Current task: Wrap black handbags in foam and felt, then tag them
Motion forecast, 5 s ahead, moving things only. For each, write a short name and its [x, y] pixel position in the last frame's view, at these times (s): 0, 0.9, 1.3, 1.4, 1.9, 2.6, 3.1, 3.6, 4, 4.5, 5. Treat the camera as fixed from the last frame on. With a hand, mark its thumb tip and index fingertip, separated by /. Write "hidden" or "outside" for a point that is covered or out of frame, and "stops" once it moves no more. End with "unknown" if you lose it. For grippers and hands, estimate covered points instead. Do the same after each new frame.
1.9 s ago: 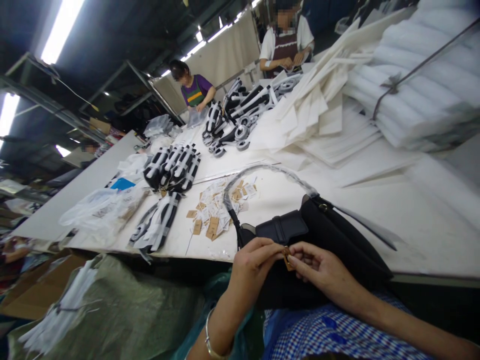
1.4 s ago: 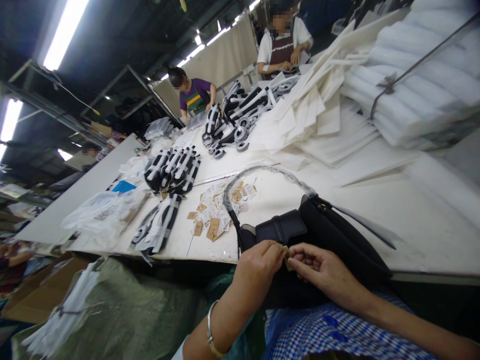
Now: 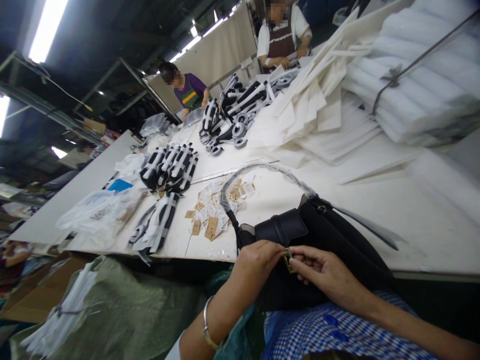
left hand: [284, 253]/[287, 253] [283, 259]/[286, 257] [282, 257]/[286, 254] [283, 258]/[285, 256] [281, 260]/[281, 261] [269, 239]/[271, 245] [282, 258]/[286, 253] [283, 255]/[281, 260] [268, 238]/[272, 241] [215, 277]/[224, 285] [250, 278]/[251, 278]
right hand: [290, 261]/[282, 252] [290, 266]/[282, 257] [289, 263]/[281, 253] [288, 263]/[280, 253] [287, 265]/[280, 253] [287, 266]/[281, 258] [286, 264]/[281, 260] [287, 266]/[282, 263] [287, 266]/[282, 262] [288, 255]/[282, 253] [286, 260]/[279, 249]

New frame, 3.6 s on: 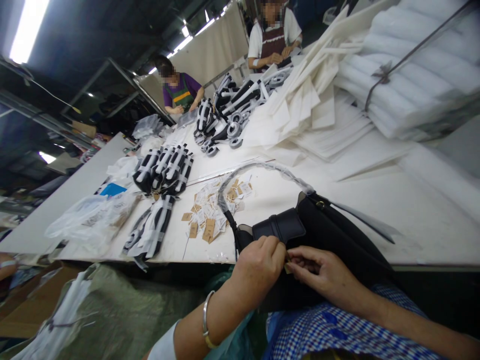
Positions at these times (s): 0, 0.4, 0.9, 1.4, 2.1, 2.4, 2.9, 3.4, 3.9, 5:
black handbag: [306, 250] [307, 249] [303, 250] [303, 253] [307, 258] [307, 256] [306, 256] [306, 258] [303, 253] [288, 220]
left hand: [283, 254]/[280, 260] [267, 238]/[271, 241] [214, 280]/[223, 288] [249, 280]/[251, 279] [283, 261]/[282, 260] [281, 259]/[282, 257] [276, 255]/[282, 260] [259, 248]/[263, 254] [217, 290]/[218, 275] [294, 259]/[295, 225]
right hand: [287, 266]/[282, 262] [287, 265]/[282, 262] [287, 254]/[281, 253] [286, 260]/[279, 248] [289, 270]/[281, 259] [288, 267]/[282, 258] [287, 265]/[282, 258] [287, 265]/[283, 257] [286, 253]/[281, 248] [328, 238]/[299, 218]

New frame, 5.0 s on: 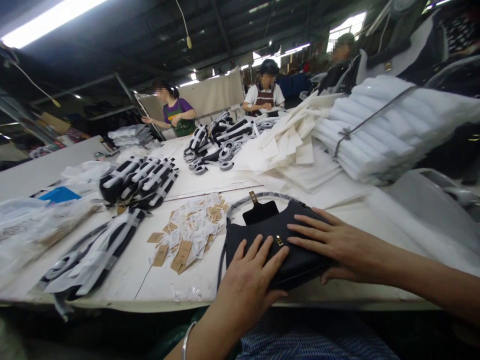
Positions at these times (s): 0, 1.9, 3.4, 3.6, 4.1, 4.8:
thin white wrapping sheet: hidden [265, 169] [281, 236] [281, 237] [280, 238] [283, 242]
right hand: [318, 266]/[291, 241] [283, 177]/[278, 172] [308, 258]/[273, 252] [308, 264]/[274, 256] [299, 270]/[274, 257] [304, 279]/[283, 251]

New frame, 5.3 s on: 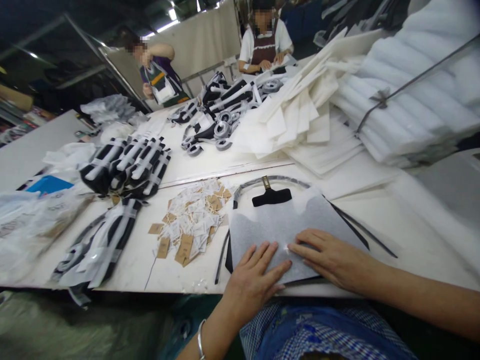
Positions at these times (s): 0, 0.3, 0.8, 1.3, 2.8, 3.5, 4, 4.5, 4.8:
black handbag: [289, 240] [289, 240] [289, 240] [289, 240] [278, 219] [282, 234] [280, 230] [285, 236] [285, 235]
thin white wrapping sheet: [289, 238] [284, 232] [281, 225] [280, 218] [264, 184] [271, 203] [269, 197] [282, 227] [288, 243]
left hand: [280, 285]/[289, 263] [280, 286]/[290, 264] [286, 289]/[289, 258] [289, 267]/[286, 258] [263, 214]/[260, 209] [256, 221]/[263, 210] [264, 221]/[268, 217] [282, 266]/[278, 229] [284, 267]/[280, 232]
right hand: [307, 259]/[289, 249] [311, 260]/[289, 253] [300, 257]/[289, 252] [304, 255]/[290, 250] [298, 205]/[289, 201] [297, 208]/[289, 211] [293, 234]/[285, 209] [296, 242]/[285, 210] [291, 227]/[281, 203]

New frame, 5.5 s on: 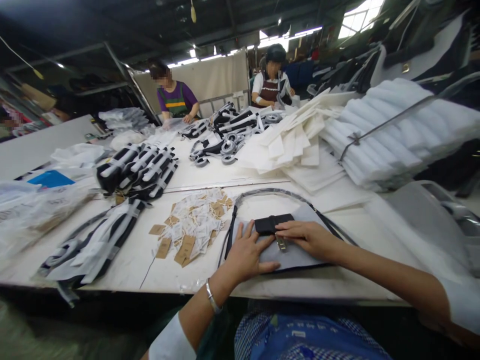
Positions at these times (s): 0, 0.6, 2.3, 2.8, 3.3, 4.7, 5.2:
white rectangular foam pad: hidden hidden [311, 154] [270, 233] [277, 245] stops
white foam wrapping sheet: hidden hidden hidden hidden hidden [394, 163] [414, 192]
left hand: [279, 268]/[276, 236] [278, 265]/[283, 252] [274, 277]/[289, 258] [276, 279]/[289, 260] [278, 281]/[290, 264] [272, 258]/[291, 246] [273, 261]/[295, 247]
right hand: [286, 237]/[275, 235] [283, 247]/[275, 242] [313, 159]/[314, 157] [315, 236]/[288, 231] [312, 257]/[288, 255] [425, 173]/[411, 167] [476, 214]/[446, 207]

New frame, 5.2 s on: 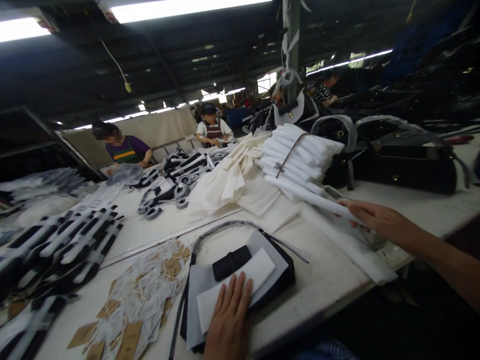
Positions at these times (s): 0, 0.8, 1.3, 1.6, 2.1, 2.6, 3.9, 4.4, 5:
black handbag: [236, 282] [239, 280] [238, 278] [238, 276] [237, 277] [239, 279] [229, 284] [232, 279] [226, 280]
thin white wrapping sheet: [236, 280] [241, 275] [238, 273] [235, 274] [233, 271] [239, 272] [228, 278] [235, 271] [225, 278]
white rectangular foam pad: [236, 289] [239, 283] [239, 282] [241, 282] [241, 284] [240, 286] [223, 285] [228, 282] [220, 282]
white foam wrapping sheet: [315, 199] [268, 298] [268, 298] [266, 297] [262, 301] [270, 294] hidden hidden hidden
left hand: [236, 310]/[251, 283] [254, 318]/[251, 276] [250, 314]/[251, 276] [252, 309]/[252, 279] [252, 301]/[254, 277] [251, 298]/[262, 274] [236, 295]/[248, 273] [240, 293]/[252, 272] [231, 292]/[242, 267]
right hand: [346, 207]/[336, 205] [286, 285]/[284, 278] [295, 279]/[286, 270] [296, 284]/[284, 275] [281, 282]/[263, 279] [300, 278]/[294, 261] [274, 259]/[266, 261] [346, 239]/[342, 240] [319, 286]/[311, 287]

